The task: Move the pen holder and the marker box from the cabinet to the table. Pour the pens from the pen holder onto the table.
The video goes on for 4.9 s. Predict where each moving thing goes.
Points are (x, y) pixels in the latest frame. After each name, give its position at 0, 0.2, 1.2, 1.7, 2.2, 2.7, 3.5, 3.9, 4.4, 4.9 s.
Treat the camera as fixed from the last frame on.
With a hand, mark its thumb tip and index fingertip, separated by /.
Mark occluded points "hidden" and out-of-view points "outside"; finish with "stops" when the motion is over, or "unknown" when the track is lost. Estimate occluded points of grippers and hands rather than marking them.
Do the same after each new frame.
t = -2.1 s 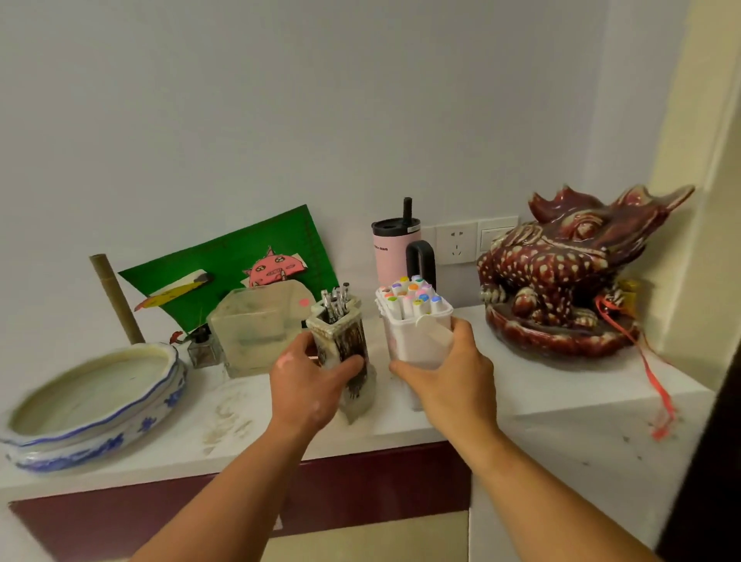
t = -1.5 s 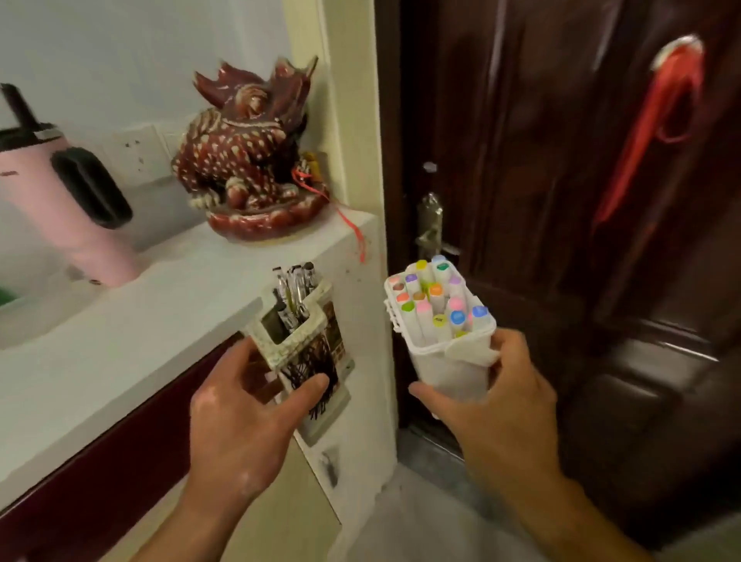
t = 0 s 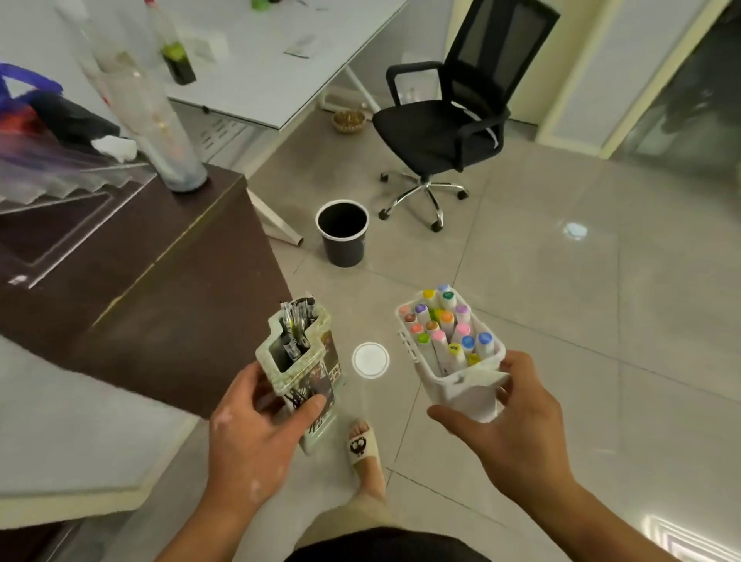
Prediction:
patterned pen holder: (303, 373) (346, 240) (333, 37) (297, 12) (279, 7) (283, 20) (297, 25) (276, 30) (254, 39) (246, 45)
white plastic marker box: (454, 362) (458, 246) (395, 7) outside (281, 3) (278, 16) stops
bunch of black pens: (296, 324) (344, 196) (324, 17) outside (265, 0) (270, 8) (306, 39) (289, 54) (298, 47) (299, 45)
bunch of white markers: (447, 330) (451, 204) outside outside outside outside stops
left hand: (327, 406)/(296, 365) (360, 267)/(336, 235) (342, 49)/(320, 39) (308, 25)/(289, 18) (289, 20)/(272, 13) (290, 24)/(271, 23) (302, 36)/(296, 29) (279, 40)/(274, 33) (257, 41)/(242, 37) (251, 47)/(236, 51)
right hand: (432, 419)/(481, 358) (428, 284)/(474, 244) (389, 18)/(403, 7) (345, 2)/outside (287, 14)/(287, 2) (282, 24)/(276, 10) (312, 53)/(286, 28) (294, 57)/(287, 53) (308, 52)/(288, 46) (319, 52)/(314, 49)

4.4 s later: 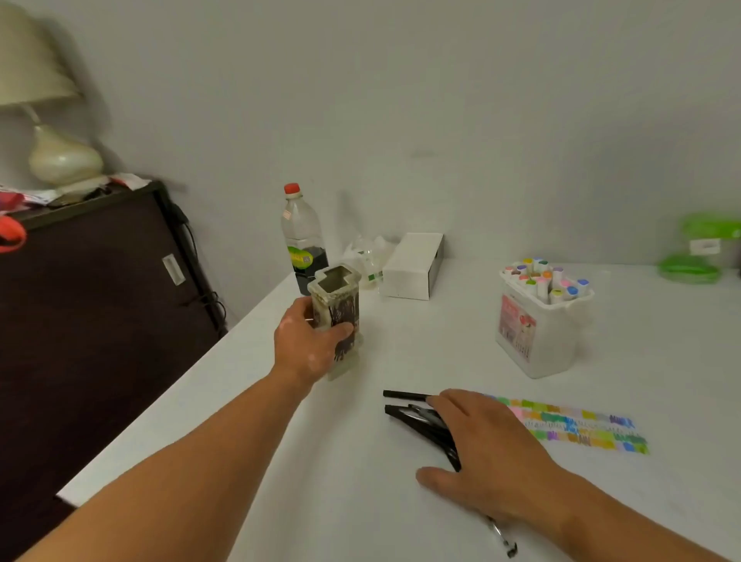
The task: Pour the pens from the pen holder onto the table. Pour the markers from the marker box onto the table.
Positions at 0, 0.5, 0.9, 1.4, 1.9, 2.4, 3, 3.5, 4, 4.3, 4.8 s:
patterned pen holder: (337, 319) (356, 315) stops
white plastic marker box: (542, 327) (542, 327) (542, 327) (542, 327) (545, 321) (481, 352) (363, 454) (404, 398) (401, 403) (358, 385) (315, 382)
bunch of black pens: (426, 422) (440, 423) (464, 426) (471, 361) (481, 376) stops
bunch of white markers: (544, 282) (544, 282) (544, 282) (544, 282) (546, 279) (499, 288) (421, 431) (469, 447) (452, 441) (436, 428) (432, 429)
paper with color swatches: (573, 452) (573, 452) (555, 430) (630, 461) (622, 465) (675, 478) stops
left hand: (348, 325)/(322, 301) (367, 323)/(329, 310) (481, 458)/(466, 391) (475, 375)/(459, 341) (581, 331)/(520, 279) (509, 355)/(481, 287) (419, 501)/(394, 363) (412, 468)/(466, 365) (416, 479)/(456, 363) (373, 455)/(404, 342) (333, 438)/(347, 329)
right hand: (414, 467)/(424, 392) (471, 507)/(500, 479) (504, 467)/(509, 421) (620, 497)/(617, 474) (608, 411)/(623, 416) (581, 414)/(589, 361) (414, 507)/(420, 438) (428, 508)/(478, 382) (412, 469)/(448, 377) (431, 474)/(444, 380) (420, 466)/(427, 398)

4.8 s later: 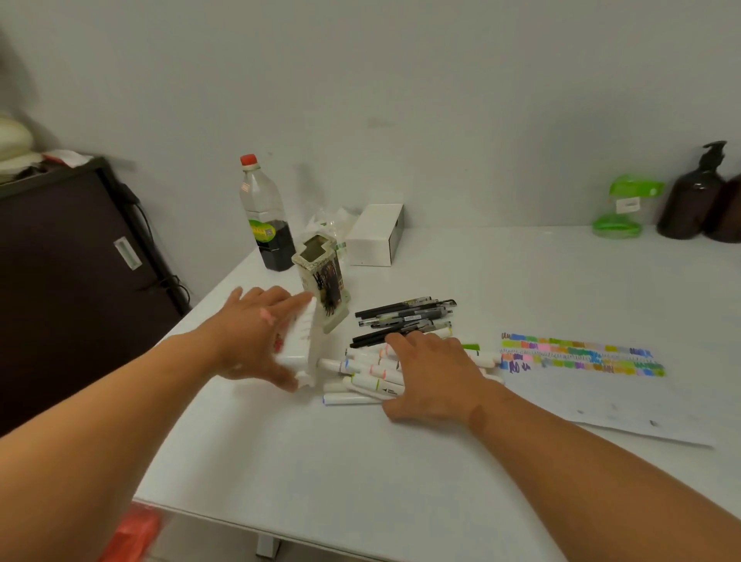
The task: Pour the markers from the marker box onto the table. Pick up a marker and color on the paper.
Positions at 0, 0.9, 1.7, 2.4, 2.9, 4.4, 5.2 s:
white plastic marker box: (284, 340) (269, 313) stops
bunch of white markers: (394, 373) (389, 371) (414, 389) (423, 353) (418, 343) stops
paper with color swatches: (593, 386) (593, 386) (593, 386) (650, 410) (623, 399) (595, 406) (595, 406)
left hand: (303, 387)/(311, 290) (285, 318)/(247, 275) (416, 442)/(417, 378) (443, 391)/(445, 344) (435, 383)/(434, 372) (597, 378)/(592, 387) (596, 418)/(554, 368)
right hand: (385, 406)/(390, 349) (371, 418)/(381, 334) (460, 416)/(446, 329) (586, 440)/(579, 411) (601, 424)/(591, 408) (599, 371)/(600, 373) (588, 375)/(589, 373)

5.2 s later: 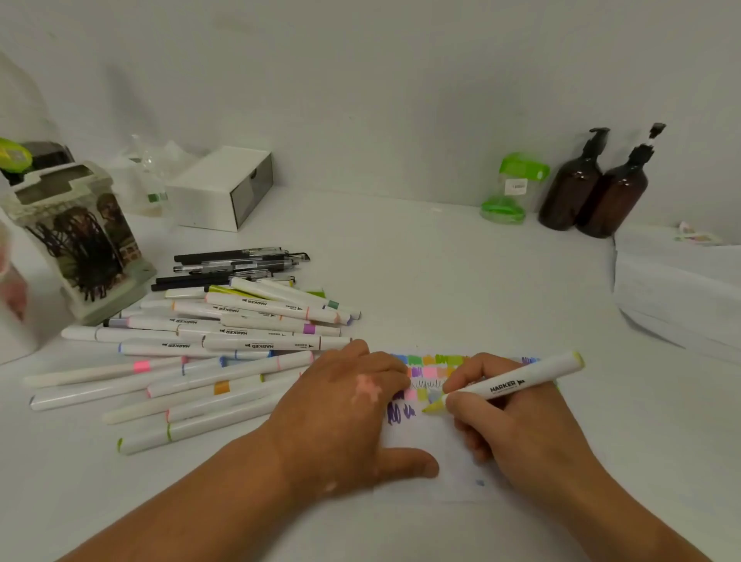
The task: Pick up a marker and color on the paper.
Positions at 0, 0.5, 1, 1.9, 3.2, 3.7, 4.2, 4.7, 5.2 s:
white marker with yellow ends: (507, 382) (499, 386) (501, 380) (557, 357) (495, 367) (439, 368) (563, 341) (576, 355) (576, 355)
white marker with green ends: (208, 422) (208, 422) (208, 422) (208, 422) (208, 422) (208, 422) (208, 422) (245, 431) (407, 355)
left hand: (447, 467)/(412, 383) (449, 471)/(415, 381) (450, 471)/(417, 388) (424, 401)/(413, 335) (414, 384)/(425, 355) (385, 356)/(395, 311) (359, 362)/(374, 354) (211, 433)/(225, 410) (367, 363)/(397, 362)
right hand: (448, 398)/(449, 396) (443, 405)/(443, 401) (447, 394)/(450, 399) (483, 366)/(487, 371) (471, 376)/(461, 366) (474, 397)/(466, 387) (567, 353)/(578, 356) (457, 451)/(465, 453) (447, 427)/(451, 412)

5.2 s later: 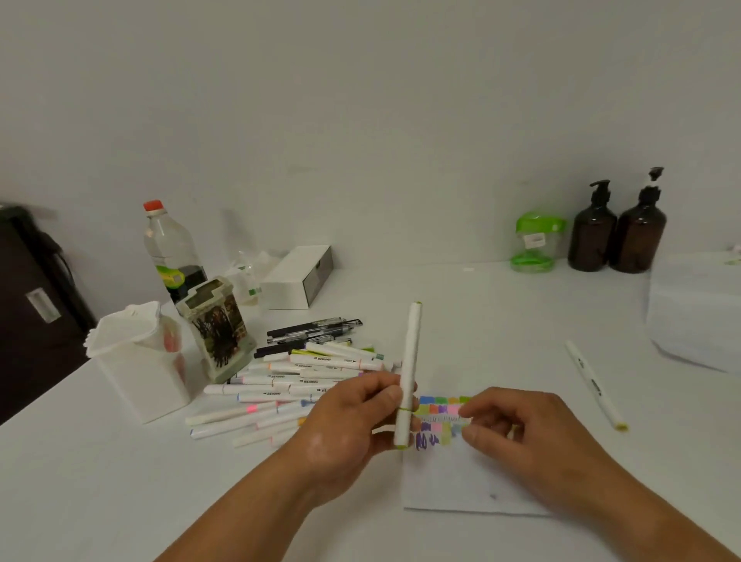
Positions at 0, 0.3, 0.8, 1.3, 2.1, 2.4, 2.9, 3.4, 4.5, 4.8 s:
white marker with green ends: (409, 374) (428, 355) (448, 388) (491, 387) (496, 404) (496, 412) (498, 414) (497, 413) (528, 389) (540, 375)
left hand: (396, 390)/(418, 388) (452, 389)/(454, 371) (435, 399)/(443, 388) (471, 440)/(463, 395) (469, 481)/(452, 417) (468, 480)/(452, 417) (468, 481)/(451, 417) (469, 481)/(453, 419) (465, 468)/(450, 411) (411, 394)/(422, 371)
right hand: (458, 436)/(458, 422) (469, 397)/(481, 388) (491, 398)/(489, 382) (478, 400)/(489, 404) (470, 425)/(468, 428) (460, 431)/(464, 430) (469, 442)/(462, 435) (467, 438)/(462, 433) (493, 409)/(489, 402) (497, 385)/(499, 379)

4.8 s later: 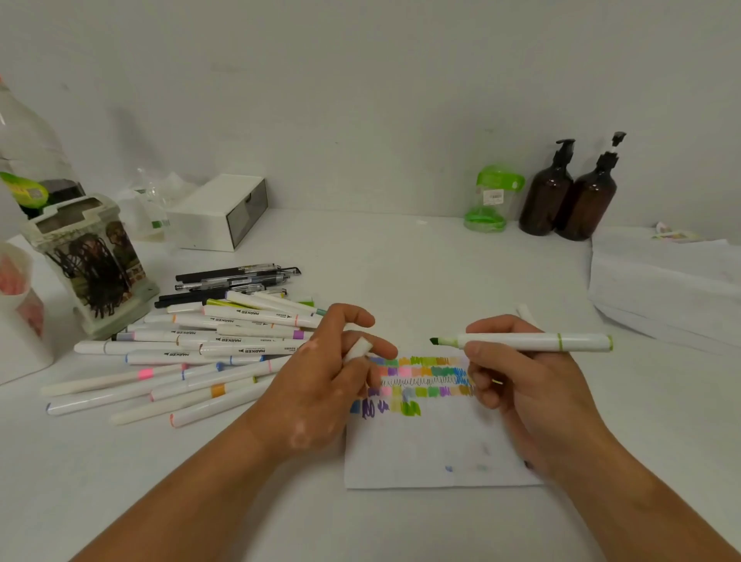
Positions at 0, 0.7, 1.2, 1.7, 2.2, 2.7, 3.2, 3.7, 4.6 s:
paper with color swatches: (438, 422) (438, 422) (438, 422) (438, 422) (438, 422) (438, 422) (438, 422) (438, 422) (410, 435)
white marker with green ends: (523, 342) (480, 350) (491, 326) (568, 336) (570, 346) (573, 357) stops
white marker with coral ends: (232, 401) (232, 401) (232, 401) (232, 401) (274, 386) (294, 382) (409, 348) (419, 362) (471, 383)
left hand: (358, 357)/(374, 331) (412, 374)/(417, 355) (435, 382)/(436, 365) (400, 391)/(402, 374) (272, 374)/(274, 368) (284, 386)/(290, 380) (389, 355)/(387, 335) (393, 371)/(397, 360) (419, 483)/(401, 376)
right hand: (460, 350)/(465, 344) (454, 359)/(442, 353) (474, 322)/(452, 322) (568, 330)/(569, 339) (495, 347)/(495, 357) (442, 440)/(444, 429) (434, 381)/(440, 358) (445, 377)/(445, 352) (418, 396)/(422, 396)

